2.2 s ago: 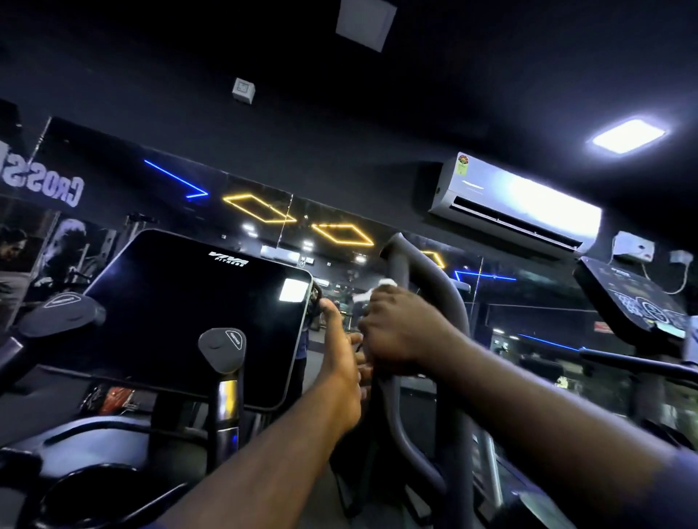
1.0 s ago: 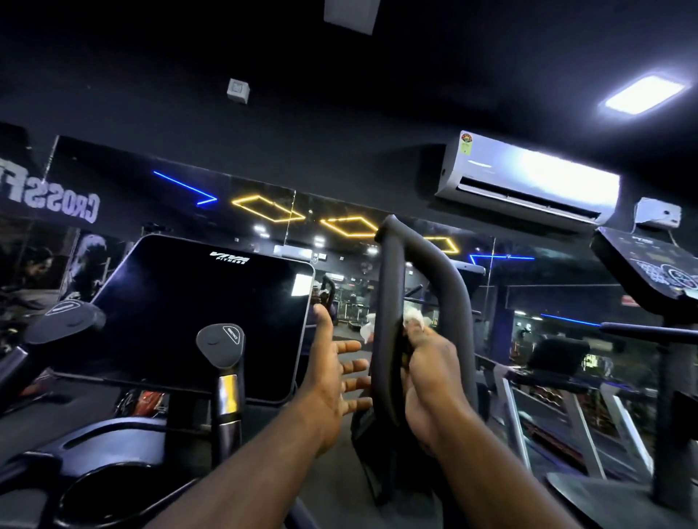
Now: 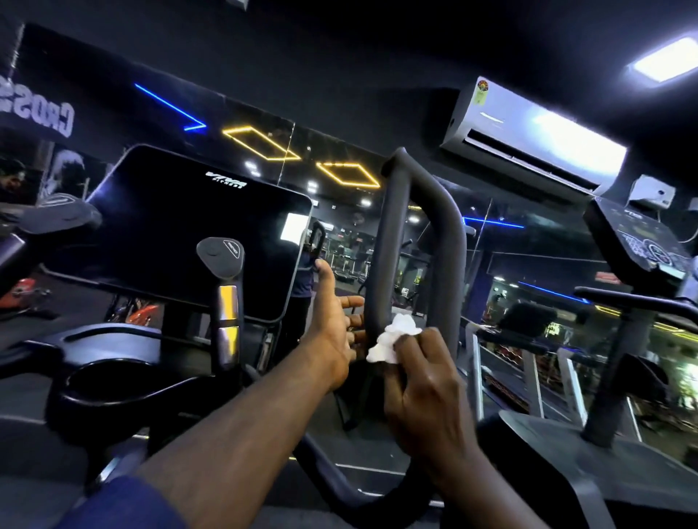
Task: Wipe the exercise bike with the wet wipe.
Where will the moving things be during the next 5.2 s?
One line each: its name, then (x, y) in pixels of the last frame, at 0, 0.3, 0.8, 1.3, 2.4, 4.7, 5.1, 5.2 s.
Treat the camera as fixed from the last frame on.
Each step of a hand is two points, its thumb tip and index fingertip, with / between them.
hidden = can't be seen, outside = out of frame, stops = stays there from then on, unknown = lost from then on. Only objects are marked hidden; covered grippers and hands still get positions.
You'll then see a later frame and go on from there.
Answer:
white wet wipe: (393, 338) (346, 268) (397, 248) (401, 277) (444, 457) hidden (297, 450) (333, 481)
left hand: (322, 257)/(369, 300) (305, 262)/(359, 301) (324, 259)/(373, 302) (335, 279)/(374, 320) (420, 343)/(406, 349) (338, 468)/(327, 472) (366, 450)/(319, 468) (364, 447)/(331, 459)
right hand: (390, 353)/(390, 356) (362, 298)/(357, 292) (405, 277)/(391, 256) (405, 306)/(394, 321) (462, 472)/(440, 457) unknown

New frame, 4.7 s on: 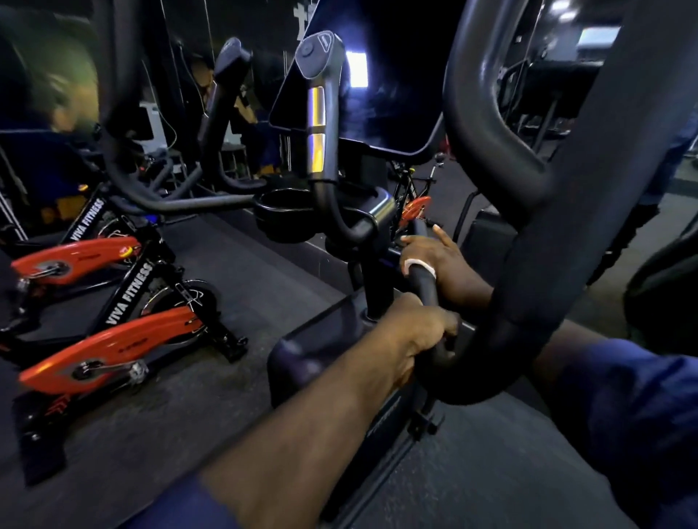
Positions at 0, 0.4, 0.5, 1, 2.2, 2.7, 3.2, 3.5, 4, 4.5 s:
white wet wipe: hidden (423, 298) (425, 329) (475, 356) outside (309, 28) (302, 38) (290, 13) (293, 44) (346, 75)
left hand: (453, 328)/(439, 326) (464, 307)/(412, 309) (443, 294)/(414, 300) (412, 217)/(476, 293) (246, 23)/(312, 76) (261, 46)/(339, 48) (267, 48)/(337, 35) (271, 46)/(353, 48) (266, 46)/(352, 56) (236, 33)/(306, 82)

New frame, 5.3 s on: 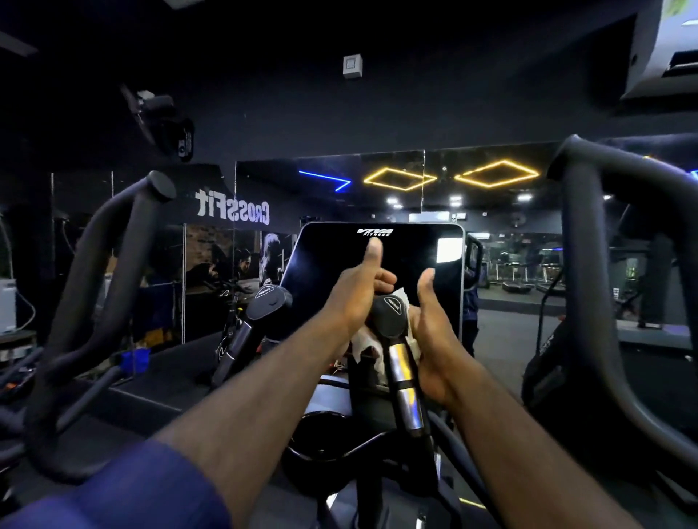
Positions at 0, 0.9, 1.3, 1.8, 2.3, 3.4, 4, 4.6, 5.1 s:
white wet wipe: (371, 338) (388, 345) (400, 346) (412, 330) (391, 355) (428, 486) (416, 438) (421, 493) (450, 458)
left hand: (377, 243)/(399, 286) (409, 297)/(399, 319) (408, 296)/(404, 313) (410, 294)/(407, 310) (408, 294)/(406, 313) (412, 334)/(383, 326) (414, 334)/(386, 322) (411, 332)/(383, 321) (425, 309)/(388, 324)
right hand: (424, 270)/(358, 311) (390, 366)/(391, 321) (384, 403)/(363, 376) (382, 380)/(366, 335) (373, 339)/(377, 358) (393, 454)/(407, 469) (380, 463)/(395, 465) (393, 455)/(411, 467) (431, 443)/(421, 424)

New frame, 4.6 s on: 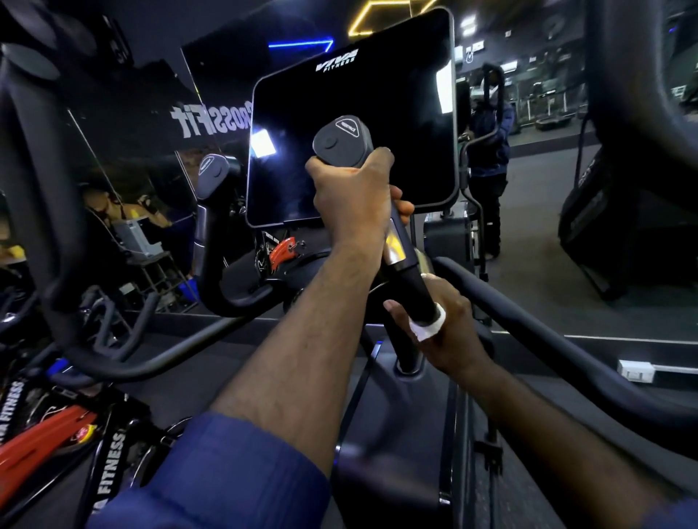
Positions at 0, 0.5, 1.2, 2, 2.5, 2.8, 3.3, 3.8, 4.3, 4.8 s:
white wet wipe: (428, 326) (445, 285) (313, 162) (378, 125) (434, 298) (432, 320) outside hidden hidden hidden
left hand: (382, 161)/(347, 158) (383, 116)/(355, 161) (248, 157)/(348, 171) (277, 168)/(354, 204) (354, 261)/(427, 283) (396, 303)/(454, 312) outside unknown
right hand: (394, 299)/(414, 306) (421, 275)/(410, 260) (321, 166)/(307, 156) (365, 114)/(360, 177) (404, 297)/(396, 303) (414, 337)/(420, 291) outside/(389, 512) unknown

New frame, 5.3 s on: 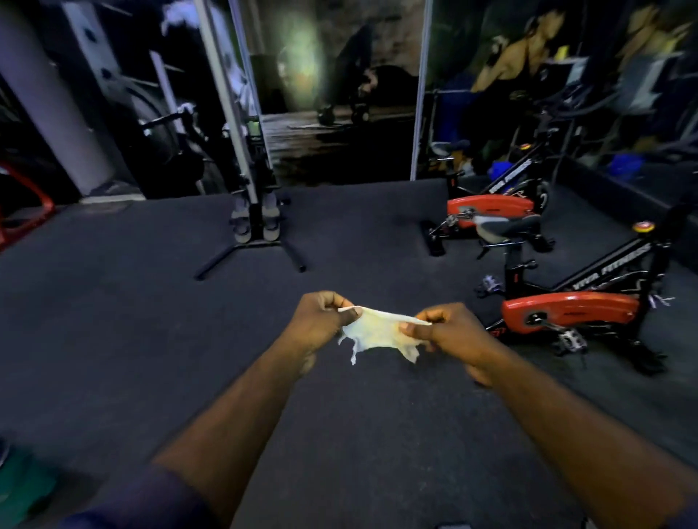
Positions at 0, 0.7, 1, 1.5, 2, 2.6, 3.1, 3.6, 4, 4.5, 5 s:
white wet wipe: (381, 330) (617, 240) outside outside outside outside hidden hidden hidden hidden hidden
left hand: (360, 310)/(355, 315) (627, 206)/(628, 236) outside outside outside outside unknown
right hand: (405, 326)/(410, 330) (676, 222)/(626, 242) outside outside outside unknown

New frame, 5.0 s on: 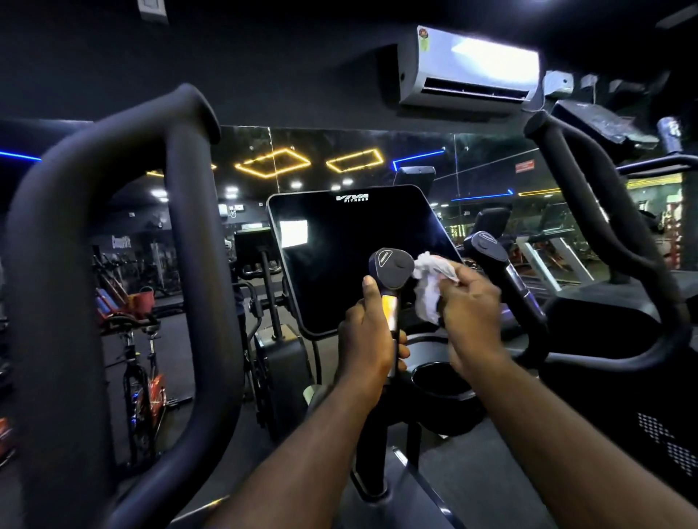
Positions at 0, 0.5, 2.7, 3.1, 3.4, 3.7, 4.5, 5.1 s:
white wet wipe: (431, 284) (375, 261) hidden (360, 336) (366, 329) (403, 294) (369, 414) (377, 406)
left hand: (370, 278)/(401, 311) (363, 291)/(371, 316) unknown
right hand: (426, 279)/(414, 262) (455, 231)/(362, 250) unknown

